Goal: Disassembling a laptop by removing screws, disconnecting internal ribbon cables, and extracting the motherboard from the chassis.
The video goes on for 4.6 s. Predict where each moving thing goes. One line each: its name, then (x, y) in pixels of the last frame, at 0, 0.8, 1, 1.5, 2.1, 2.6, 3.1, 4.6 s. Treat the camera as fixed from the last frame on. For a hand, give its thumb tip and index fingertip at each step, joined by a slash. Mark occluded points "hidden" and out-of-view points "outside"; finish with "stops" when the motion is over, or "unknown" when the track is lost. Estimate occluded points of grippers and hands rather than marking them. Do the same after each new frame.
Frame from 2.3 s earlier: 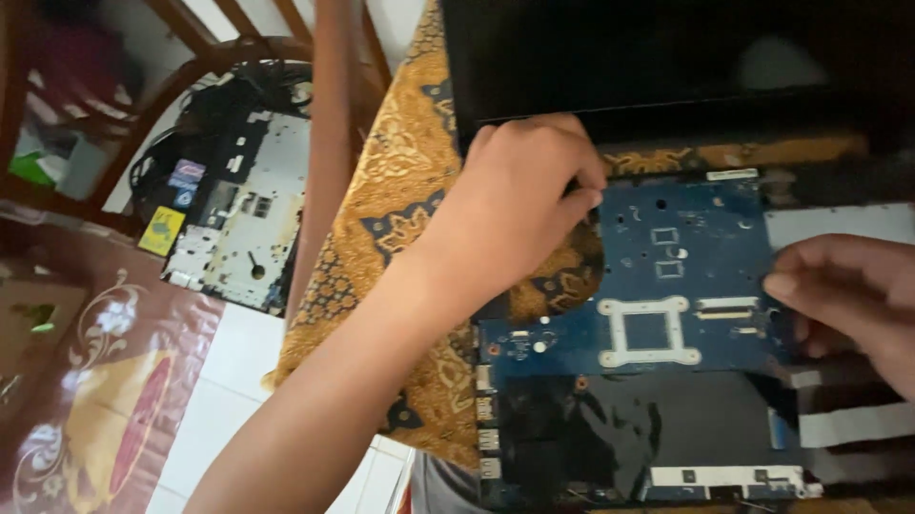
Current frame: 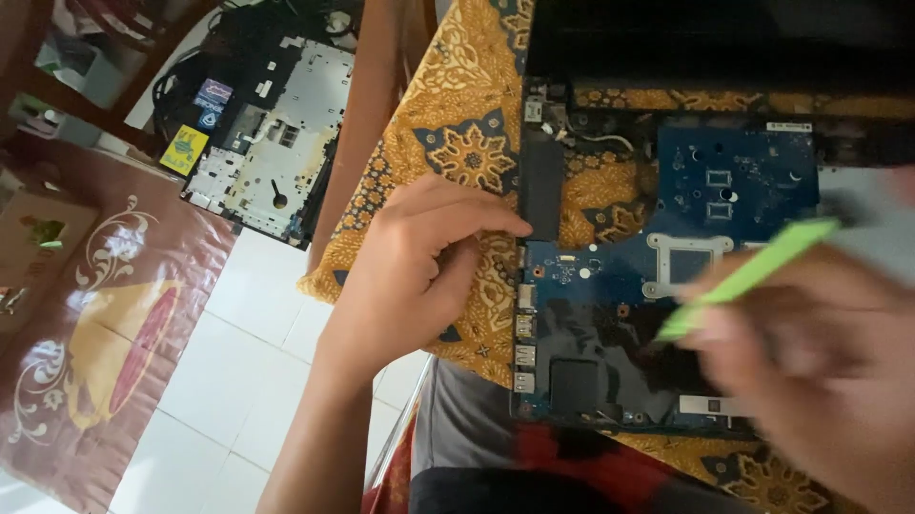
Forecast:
green screwdriver: (746, 277) (618, 310) (611, 325) (585, 313) (591, 285) (590, 284) (587, 301) (588, 278)
right hand: (669, 331)/(663, 289) (601, 340)/(630, 272) (595, 355)/(607, 295) (572, 347)/(604, 270) (564, 323)/(629, 231) (562, 343)/(621, 237) (575, 345)/(622, 257) (583, 326)/(618, 240)

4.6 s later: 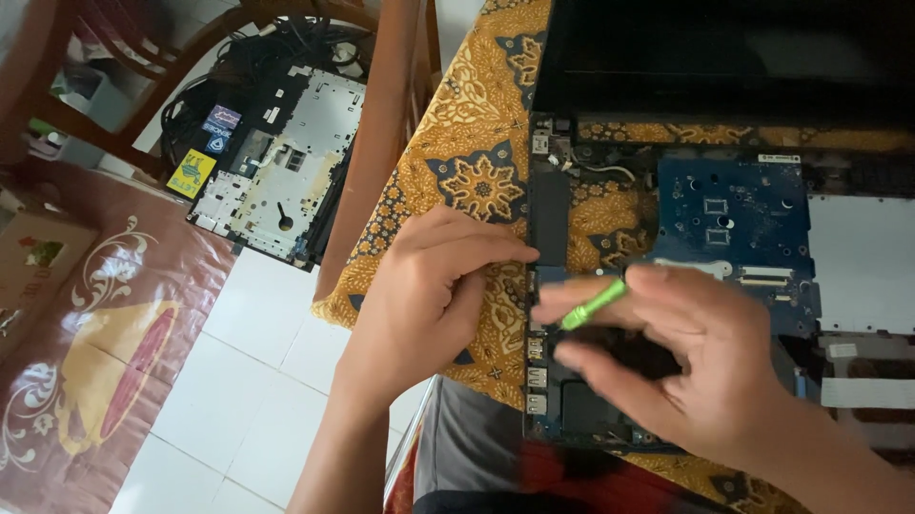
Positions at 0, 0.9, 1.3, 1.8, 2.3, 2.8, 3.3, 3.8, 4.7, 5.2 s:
green screwdriver: (596, 303) (613, 282) (577, 290) (578, 291) (578, 289) (592, 276) outside outside outside (872, 241)
blue laptop motherboard: (701, 257) (701, 257) (701, 257) (701, 257) (701, 257) (701, 257) (701, 257) (701, 257) (701, 257) (757, 331)
left hand: (464, 266)/(533, 257) (469, 266)/(534, 257) (474, 263)/(534, 254) (473, 262)/(538, 253) (472, 262)/(537, 253) (472, 262)/(539, 254) (481, 260)/(540, 250) (474, 254)/(516, 242) (489, 254)/(534, 235) (622, 327)/(586, 266)
right hand: (590, 348)/(625, 269) (578, 355)/(570, 331) (555, 345)/(559, 331) (553, 348)/(563, 336) (552, 348)/(559, 334) (567, 335)/(575, 330) outside outside outside/(912, 260) (797, 300)/(794, 286)

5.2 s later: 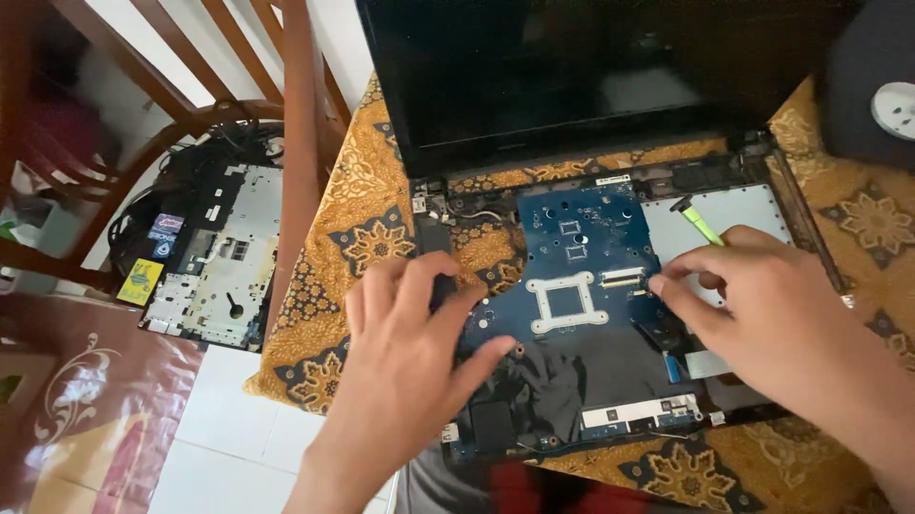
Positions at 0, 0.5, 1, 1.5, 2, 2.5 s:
green screwdriver: (706, 228) (713, 223) (710, 223) (726, 230) (743, 240) (746, 292)
white ribbon cable with blue tab: (706, 364) (706, 364) (706, 364) (706, 364) (706, 364) (744, 354)
left hand: (508, 341)/(474, 295) (515, 322)/(491, 303) (516, 320)/(492, 302) (511, 302)/(488, 308) (509, 287)/(487, 298) (513, 285)/(493, 298)
right hand: (666, 289)/(667, 276) (656, 287)/(665, 278) (650, 284)/(665, 286) (666, 268)/(671, 291) (693, 301)/(678, 286) (715, 386)/(698, 349)

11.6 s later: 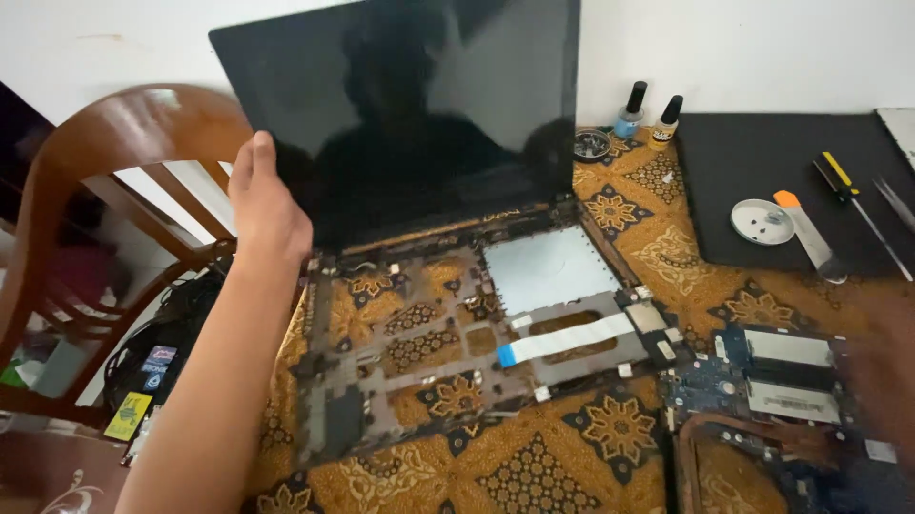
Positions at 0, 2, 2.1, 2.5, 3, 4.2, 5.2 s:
laptop chassis with screen: (440, 228) (497, 350) (490, 351) (516, 348) (578, 332) (421, 213) (471, 183)
left hand: (257, 138)/(282, 132) (326, 463)/(298, 411) (316, 459)/(298, 411) (247, 430)/(283, 400) (323, 226)/(364, 254) (294, 409)/(301, 383) (361, 336)/(310, 360)

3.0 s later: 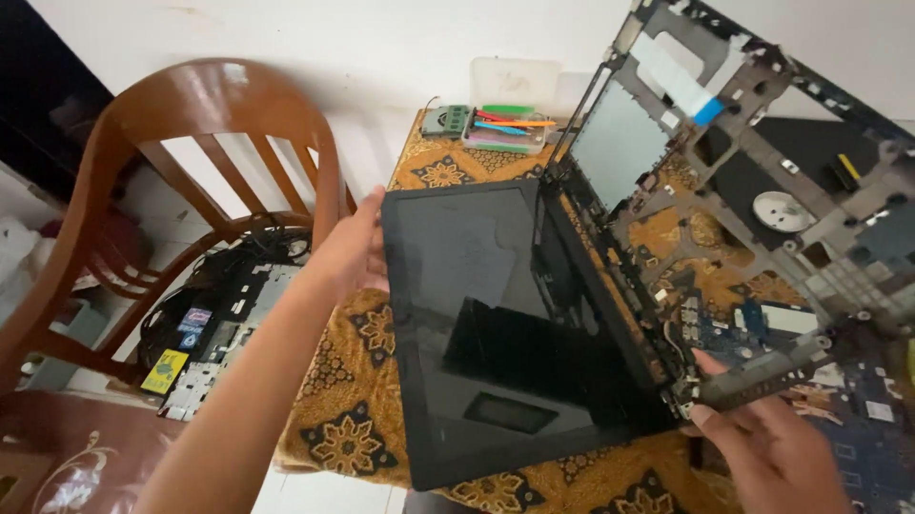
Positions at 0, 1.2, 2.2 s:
laptop chassis with screen: (608, 293) (469, 186) (512, 164)
left hand: (384, 191)/(412, 221) (349, 349)/(349, 333) (404, 295)/(360, 312)
right hand: (653, 395)/(632, 349) (607, 180)/(585, 158) (633, 155)/(617, 131)

